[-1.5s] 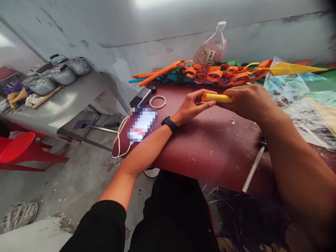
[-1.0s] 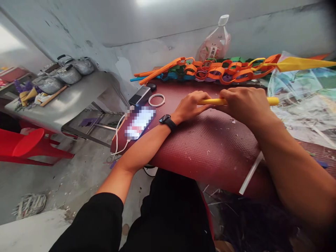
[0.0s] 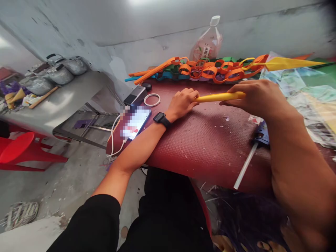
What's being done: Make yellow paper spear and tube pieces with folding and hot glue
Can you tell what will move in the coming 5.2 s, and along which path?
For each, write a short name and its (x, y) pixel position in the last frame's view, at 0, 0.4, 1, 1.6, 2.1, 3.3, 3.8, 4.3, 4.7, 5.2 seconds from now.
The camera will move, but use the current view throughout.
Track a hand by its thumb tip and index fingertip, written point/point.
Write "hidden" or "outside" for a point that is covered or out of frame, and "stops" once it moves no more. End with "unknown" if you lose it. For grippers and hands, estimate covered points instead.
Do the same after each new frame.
rolled yellow paper tube: (216, 97) (215, 98) (210, 95) (203, 103) (206, 99) (197, 72) (196, 76) (197, 77) (205, 79) (214, 99)
left hand: (195, 103)/(197, 100) (196, 104)/(201, 100) (196, 100)/(204, 93) (200, 98)/(208, 96) (198, 100)/(201, 100) (197, 100)/(197, 95) (198, 102)/(195, 96) (197, 102)/(195, 95) (198, 102)/(198, 96) (193, 108)/(199, 104)
right hand: (223, 102)/(226, 96) (216, 103)/(214, 99) (208, 102)/(211, 94) (202, 102)/(196, 100) (201, 104)/(200, 94) (223, 97)/(215, 90) unknown

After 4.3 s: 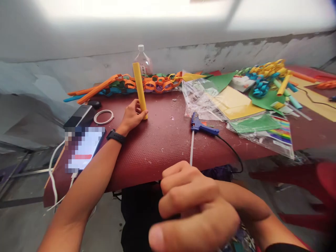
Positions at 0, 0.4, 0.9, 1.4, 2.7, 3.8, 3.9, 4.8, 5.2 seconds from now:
rolled yellow paper tube: (140, 91) (147, 92) (157, 107) (160, 108) (151, 112) (151, 114) stops
left hand: (147, 111)/(144, 106) (148, 111)/(147, 106) (146, 117)/(150, 113) (152, 112)/(153, 107) (146, 110)/(146, 111) (147, 117)/(145, 114) (145, 117)/(145, 113) (143, 114)/(145, 113) (145, 119)/(144, 115)

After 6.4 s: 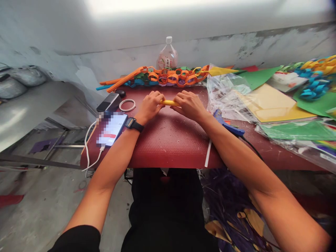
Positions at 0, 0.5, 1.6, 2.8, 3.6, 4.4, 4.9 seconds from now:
rolled yellow paper tube: (169, 103) (167, 100) (167, 104) (158, 100) stops
left hand: (163, 105)/(165, 103) (159, 102)/(163, 97) (162, 102)/(167, 100) (155, 103)/(158, 99) stops
right hand: (172, 107)/(174, 105) (168, 108)/(168, 101) (165, 108)/(164, 106) (183, 92)/(181, 90) (183, 92)/(181, 92) (286, 124)/(285, 123) (264, 121)/(265, 124)

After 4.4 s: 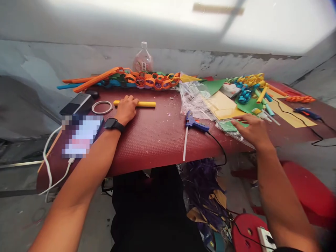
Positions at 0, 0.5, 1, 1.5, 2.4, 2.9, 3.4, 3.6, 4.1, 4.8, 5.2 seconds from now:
rolled yellow paper tube: (135, 104) (136, 104) (135, 104) (135, 104) (131, 101) (130, 99) (126, 96) (126, 97) (127, 97) (129, 95) (112, 89)
yellow paper sheet: (232, 114) (232, 114) (232, 114) (232, 114) (226, 110) (227, 111) (230, 111) (229, 111) (227, 112) (238, 116) (244, 121)
left hand: (133, 104)/(138, 104) (135, 105)/(138, 103) (134, 105)/(138, 104) (134, 104)/(137, 103) (139, 106)/(141, 104) (137, 106)/(138, 103) (136, 106)/(134, 101) (136, 106)/(135, 101) (137, 107)/(135, 100) (141, 106)/(143, 103) (145, 110)/(146, 105)
right hand: (232, 121)/(232, 120) (220, 119)/(221, 121) (221, 120)/(220, 122) (222, 117)/(219, 118) (224, 114)/(223, 117) (223, 117)/(223, 117) (220, 118)/(221, 118) (221, 118)/(221, 118) (221, 118)/(222, 120) (230, 125)/(227, 126) (246, 125)/(243, 127)

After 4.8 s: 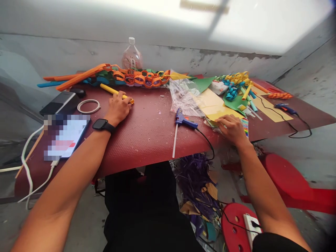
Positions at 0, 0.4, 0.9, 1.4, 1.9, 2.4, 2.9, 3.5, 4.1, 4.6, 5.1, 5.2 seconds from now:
yellow paper sheet: (223, 113) (228, 118) (223, 91) (207, 8) (115, 84) (118, 85) (118, 86) (118, 87) (125, 90) (140, 104) (149, 129) (148, 132)
blue hot glue gun: (184, 120) (184, 120) (184, 120) (184, 120) (184, 120) (184, 120) (184, 119) (195, 104) (195, 107) stops
left hand: (131, 105)/(133, 101) (135, 108)/(137, 103) (136, 109)/(137, 103) (137, 99)/(136, 91) (119, 85)/(116, 82) (120, 83)/(116, 76) (120, 85)/(115, 77) (119, 85)/(114, 74) (124, 86)/(120, 79) (113, 81)/(108, 80) (153, 102)/(150, 98) (154, 105)/(152, 100)
right hand: (217, 122)/(215, 123) (231, 121)/(229, 123) unknown

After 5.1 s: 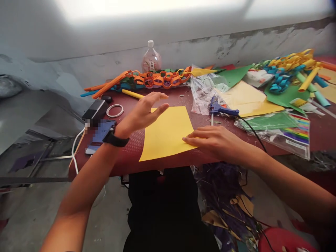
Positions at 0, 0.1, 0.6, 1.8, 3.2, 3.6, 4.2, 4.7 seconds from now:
yellow paper sheet: (167, 133) (166, 137) (169, 124) (165, 127) stops
left hand: (171, 106)/(168, 101) (172, 110)/(170, 104) (166, 147)/(174, 140) (156, 138)/(159, 130) (154, 140)/(159, 131) (154, 140)/(159, 130) (155, 140)/(159, 130) (151, 143)/(157, 129)
right hand: (195, 142)/(182, 144) (196, 143)/(183, 145) (179, 115)/(172, 106) (174, 137)/(165, 127) (175, 141)/(164, 123) (175, 141)/(164, 125) (174, 141)/(164, 123) (174, 140)/(164, 128)

